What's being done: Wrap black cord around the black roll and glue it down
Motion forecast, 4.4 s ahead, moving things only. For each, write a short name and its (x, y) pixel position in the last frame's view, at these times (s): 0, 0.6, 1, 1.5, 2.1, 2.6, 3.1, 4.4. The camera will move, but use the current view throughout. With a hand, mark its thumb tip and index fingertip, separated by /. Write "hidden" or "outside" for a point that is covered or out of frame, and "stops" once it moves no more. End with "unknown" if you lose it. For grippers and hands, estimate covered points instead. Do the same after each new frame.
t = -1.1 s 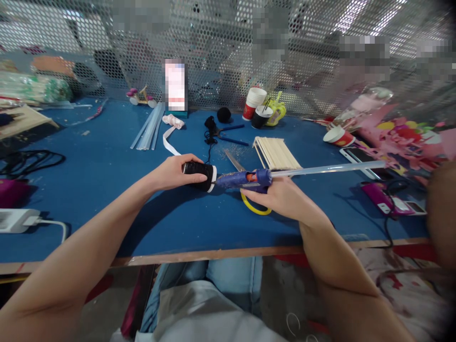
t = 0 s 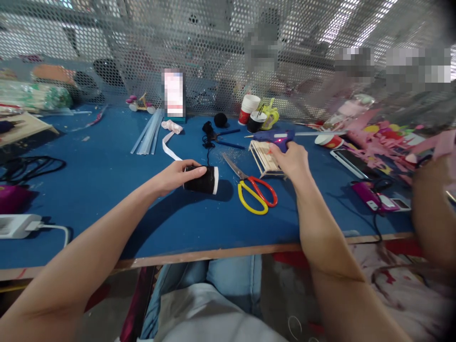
black cord-wrapped cup with white rim: (202, 180) (208, 179) (212, 183) (212, 185) (214, 184) (216, 185) (215, 184) (209, 169)
blue hot glue gun: (275, 139) (262, 147) (271, 151) stops
black cord: (208, 154) (208, 154) (212, 158) (219, 161) (221, 163) (221, 164) (221, 162) (212, 150)
left hand: (208, 169)/(205, 174) (213, 183)/(211, 167) (219, 197)/(219, 165) (217, 188)/(214, 173) (218, 197)/(217, 171) (217, 201)/(219, 172) (218, 197)/(218, 172) (215, 183)/(207, 159)
right hand: (270, 146)/(277, 150) (253, 149)/(253, 154) (214, 179)/(217, 176) (230, 163)/(228, 156) (229, 163)/(229, 159) (227, 166)/(228, 162) (227, 167)/(226, 163) (221, 168)/(217, 172)

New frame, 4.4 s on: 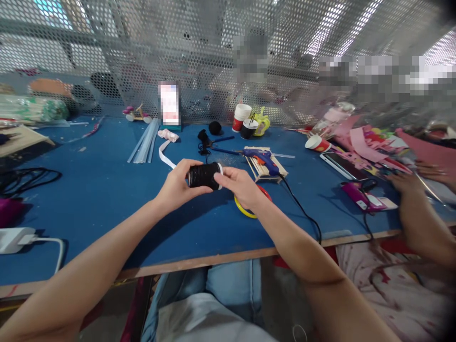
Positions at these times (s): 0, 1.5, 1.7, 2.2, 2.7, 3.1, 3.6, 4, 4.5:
black cord-wrapped cup with white rim: (204, 176) (213, 194) (213, 195) (211, 188) (209, 182) (206, 180) (212, 187) (212, 185) (204, 183)
blue hot glue gun: (261, 157) (261, 157) (261, 157) (261, 157) (261, 151) (261, 153) (238, 162) (240, 161) (252, 169)
black cord: (207, 158) (210, 166) (210, 167) (206, 161) stops
left hand: (211, 189)/(203, 166) (217, 200)/(213, 169) (217, 198)/(215, 179) (215, 193)/(211, 178) (211, 192)/(215, 171) (211, 189)/(206, 172) (215, 196)/(218, 171) (214, 194)/(214, 176) (207, 190)/(201, 174)
right hand: (216, 174)/(212, 179) (215, 178)/(217, 180) (216, 177)/(212, 175) (269, 147)/(268, 146) (264, 163)/(269, 155) (253, 167)/(257, 171) (229, 173)/(226, 171) (232, 170)/(229, 169) (247, 181)/(258, 192)

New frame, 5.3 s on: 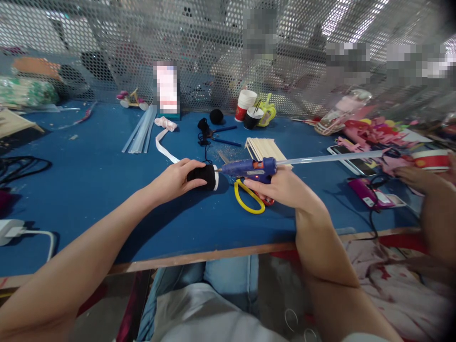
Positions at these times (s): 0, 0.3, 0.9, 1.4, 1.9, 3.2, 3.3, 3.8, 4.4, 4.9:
blue hot glue gun: (252, 170) (250, 174) (248, 176) (247, 176) (248, 169) (248, 175) (248, 176) (249, 176) (245, 166) (254, 153)
right hand: (245, 182)/(259, 196) (246, 185)/(253, 191) (248, 186)/(249, 190) (248, 186)/(250, 190) (246, 180)/(249, 182) (247, 184)/(251, 188) (248, 186)/(250, 188) (247, 186)/(250, 188) (243, 176)/(251, 182) (248, 167)/(251, 167)

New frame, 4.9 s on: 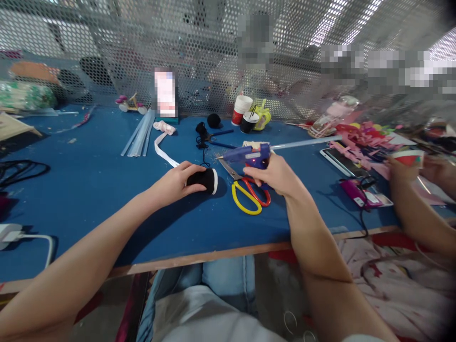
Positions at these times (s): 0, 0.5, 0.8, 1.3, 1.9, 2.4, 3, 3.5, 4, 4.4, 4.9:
black cord-wrapped cup with white rim: (202, 180) (202, 180) (203, 183) (208, 185) (210, 185) (212, 187) (210, 186) (212, 192) (214, 195) (214, 191) (214, 187)
blue hot glue gun: (250, 156) (258, 147) (258, 148) (263, 152) stops
black cord: (204, 156) (204, 156) (204, 156) (204, 156) (215, 163) (213, 166) (218, 165) (225, 168) (223, 170) (222, 168) (222, 165)
left hand: (205, 187)/(207, 171) (205, 188)/(207, 169) (206, 194)/(202, 164) (206, 199)/(208, 173) (211, 198)/(205, 173) (211, 202)/(208, 175) (212, 197)/(206, 173) (211, 193)/(212, 182) (213, 199)/(215, 184) (213, 201)/(214, 180) (213, 199)/(214, 174)
right hand: (245, 169)/(248, 169) (259, 150)/(268, 160) (262, 150)/(269, 151) (203, 183)/(204, 176) (225, 161)/(224, 168) (218, 172)/(222, 175) (226, 162)/(229, 167) (233, 155)/(229, 154) (229, 159)/(226, 156) (226, 163)/(222, 160) (225, 165)/(221, 162)

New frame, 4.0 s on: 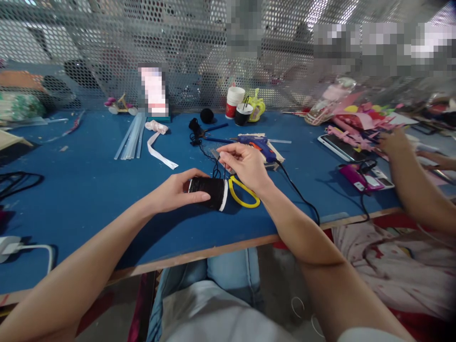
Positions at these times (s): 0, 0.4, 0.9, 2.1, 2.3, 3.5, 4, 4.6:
black cord-wrapped cup with white rim: (209, 192) (208, 188) (208, 184) (207, 183) (206, 181) (198, 170) (189, 191) (198, 170)
black cord: (217, 165) (216, 163) (214, 161) (210, 155) (207, 152) (187, 139) (187, 139) (179, 137)
left hand: (208, 196)/(210, 181) (208, 198)/(208, 176) (208, 196)/(207, 171) (206, 195)/(208, 167) (204, 193)/(206, 165) (204, 189)/(197, 158) (192, 173)/(197, 162) (188, 170)/(174, 178)
right hand: (221, 154)/(218, 152) (219, 158)/(215, 155) (218, 161)/(214, 158) (219, 158)/(215, 155) (219, 158)/(214, 155) (207, 174)/(207, 174) (206, 196)/(212, 195) (209, 176)/(209, 177)

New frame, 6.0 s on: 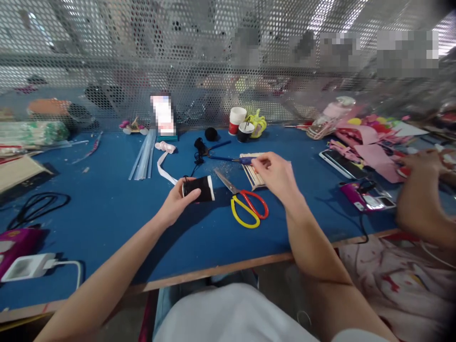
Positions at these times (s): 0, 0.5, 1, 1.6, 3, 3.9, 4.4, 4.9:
blue hot glue gun: (253, 161) (256, 159) (238, 173) (237, 191) (240, 189) (239, 186) (241, 188) (238, 192)
left hand: (199, 190)/(196, 182) (199, 191)/(197, 179) (194, 191)/(189, 173) (193, 190)/(187, 175) (195, 196)/(189, 175) (197, 202)/(193, 178) (195, 197)/(190, 176) (193, 193)/(188, 175)
right hand: (252, 165)/(254, 167) (260, 170)/(263, 162) (232, 181)/(230, 181) (232, 196)/(236, 198) (235, 193)/(235, 197) (236, 190)/(235, 191) (235, 193)/(238, 197) (234, 196)/(236, 200)

